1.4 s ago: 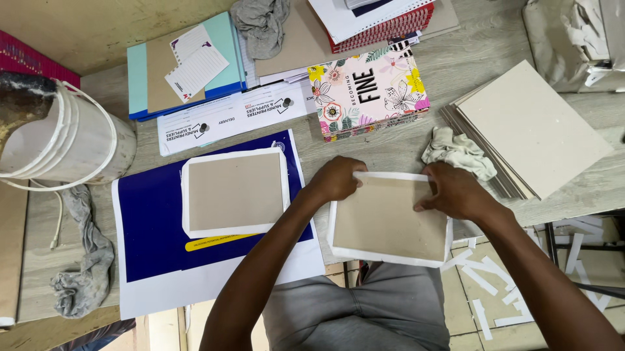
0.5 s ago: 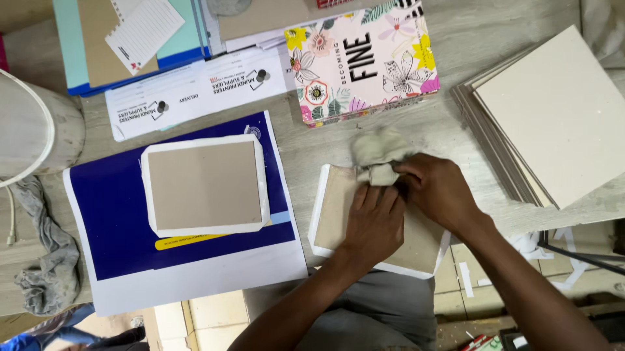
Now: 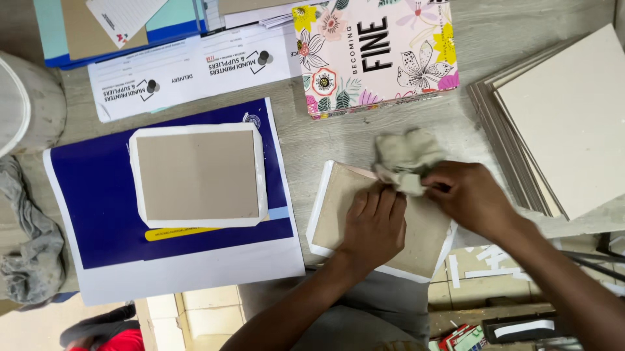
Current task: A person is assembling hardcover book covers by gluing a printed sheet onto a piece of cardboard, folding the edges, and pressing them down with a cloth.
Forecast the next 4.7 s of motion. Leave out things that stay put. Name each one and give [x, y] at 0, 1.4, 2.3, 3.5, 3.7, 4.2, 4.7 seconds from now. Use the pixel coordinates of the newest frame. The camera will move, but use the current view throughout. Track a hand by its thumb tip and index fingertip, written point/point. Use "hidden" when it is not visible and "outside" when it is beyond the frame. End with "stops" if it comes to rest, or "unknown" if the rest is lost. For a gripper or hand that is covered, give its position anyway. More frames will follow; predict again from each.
cardboard cover with pink folded edges: [381, 222] [372, 221] [375, 224] [394, 253] [389, 247] [382, 243] [389, 241]
crumpled pale green cloth: [407, 159] [312, 144] [454, 168] [424, 132] stops
left hand: [398, 209]/[400, 196] [388, 206]/[360, 188] [392, 210]/[353, 185] [369, 290]/[365, 277] [359, 284]/[359, 267] [347, 273]/[355, 249] [382, 211]/[387, 192]
right hand: [426, 188]/[427, 191] [329, 162]/[322, 165] [463, 204]/[459, 200] [460, 232]/[470, 264] [489, 271]/[494, 299] [443, 284]/[469, 306] [424, 231]/[418, 199]

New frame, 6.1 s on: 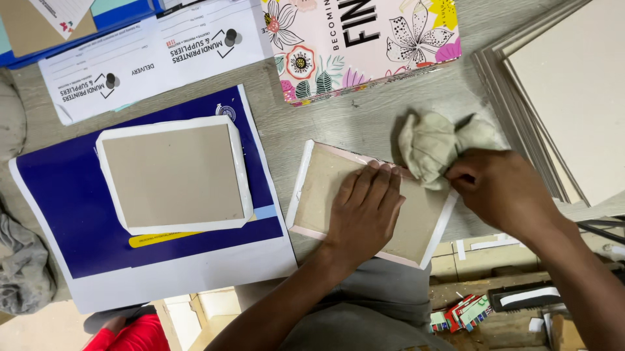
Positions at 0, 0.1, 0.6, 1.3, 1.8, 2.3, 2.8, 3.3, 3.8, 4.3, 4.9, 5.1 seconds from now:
cardboard cover with pink folded edges: [371, 204] [372, 205] [370, 205] [373, 210] [375, 212] [361, 208] [359, 211] [366, 222] [373, 235] [373, 295] outside outside
crumpled pale green cloth: [441, 144] [393, 136] [410, 139] [398, 144] [437, 152] [386, 140] [314, 125] [448, 160] [467, 161] stops
left hand: [404, 197]/[398, 175] [401, 196]/[398, 183] [396, 197]/[397, 188] [395, 203]/[397, 191] [398, 208]/[378, 158] [388, 199]/[359, 172] [375, 191]/[352, 183] [358, 196]/[352, 184] [360, 218]/[350, 198] [363, 272]/[369, 256] [385, 308]/[385, 314] outside/[414, 326]
right hand: [456, 178]/[449, 181] [409, 167]/[402, 169] [415, 172]/[418, 177] [415, 179]/[411, 174] [444, 189]/[440, 187] [410, 184]/[399, 172] [329, 144]/[330, 151] [492, 180]/[480, 175] [366, 161]/[359, 164] [396, 265]/[392, 271] [400, 297]/[391, 296] [412, 289]/[402, 286]

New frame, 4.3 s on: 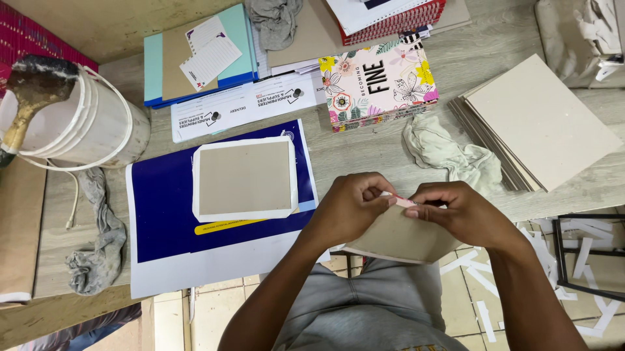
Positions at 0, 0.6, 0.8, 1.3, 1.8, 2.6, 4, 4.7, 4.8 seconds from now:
cardboard cover with pink folded edges: [395, 230] [419, 253] [426, 249] [432, 261] [434, 237] [390, 257] [375, 220] [384, 206] [384, 205]
left hand: [389, 204]/[392, 196] [404, 209]/[405, 214] [424, 225]/[422, 207] [420, 225]/[421, 229] [372, 259]/[391, 236] [396, 236]/[394, 242] [339, 167]/[327, 193] [367, 168]/[360, 148] [373, 175]/[358, 149]
right hand: [411, 210]/[408, 218] [414, 218]/[408, 221] [422, 217]/[415, 219] [426, 234]/[423, 241] [485, 192]/[483, 194] [407, 231]/[410, 233] [438, 186]/[439, 209] [417, 153]/[412, 150] [417, 153]/[411, 150]

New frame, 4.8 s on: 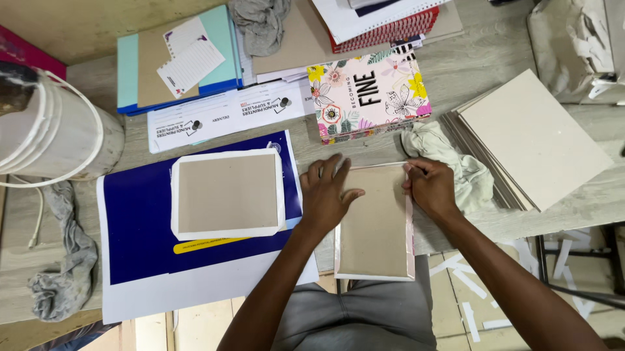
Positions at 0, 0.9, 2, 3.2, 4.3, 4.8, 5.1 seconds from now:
cardboard cover with pink folded edges: [374, 221] [372, 237] [369, 236] [371, 242] [383, 302] [369, 317] [373, 329]
crumpled pale green cloth: [451, 162] [451, 162] [390, 155] [455, 169] [451, 179] stops
left hand: [363, 191]/[347, 163] [365, 203]/[371, 185] [358, 203]/[366, 198] [349, 214]/[362, 211] [381, 288]/[375, 293] [370, 292]/[369, 295] [388, 289]/[380, 293]
right hand: [407, 167]/[401, 163] [417, 210]/[408, 200] [410, 196]/[411, 198] [451, 227]/[468, 194] [412, 288]/[407, 284] [392, 284]/[382, 285] [397, 283]/[393, 281]

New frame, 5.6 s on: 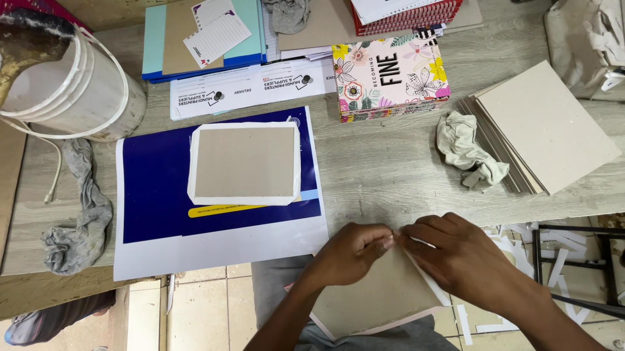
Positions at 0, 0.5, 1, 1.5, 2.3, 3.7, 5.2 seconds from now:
cardboard cover with pink folded edges: [374, 290] [374, 243] [384, 274] [387, 280] [402, 292] [384, 198] [369, 216]
crumpled pale green cloth: [469, 149] [469, 149] [469, 149] [469, 149] [469, 149] [469, 149] [379, 140]
left hand: [394, 239]/[376, 257] [321, 208]/[315, 229] [387, 239]/[395, 228] [392, 239]/[389, 245] [408, 236]/[401, 248] [374, 161]/[376, 140] [379, 203]/[385, 200]
right hand: [408, 250]/[404, 246] [440, 273]/[428, 234] [402, 254]/[401, 267] [396, 252]/[390, 255] [407, 256]/[411, 270] [428, 158]/[422, 157] [390, 175]/[384, 171]

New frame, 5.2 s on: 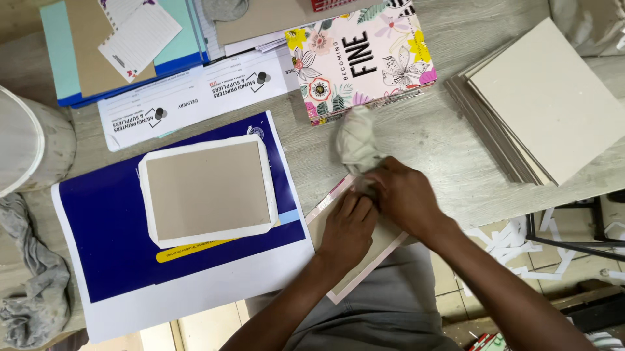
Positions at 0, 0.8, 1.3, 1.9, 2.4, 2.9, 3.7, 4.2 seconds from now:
cardboard cover with pink folded edges: [356, 236] [346, 230] [357, 244] [404, 263] [405, 250] [404, 258] [377, 115] [334, 79]
crumpled pale green cloth: [357, 141] [422, 195] [475, 169] stops
left hand: [366, 218]/[372, 214] [349, 222]/[364, 218] [343, 213]/[350, 190] [347, 223]/[363, 214] [353, 235]/[367, 224] [314, 253]/[361, 219] [221, 270]/[256, 248] [128, 211]/[124, 207]
right hand: [374, 183]/[367, 179] [425, 243]/[422, 234] [425, 256]/[405, 270] [447, 245]/[428, 245] [474, 232]/[435, 256] [452, 248]/[447, 270] [435, 114]/[423, 145] [277, 182]/[277, 172]

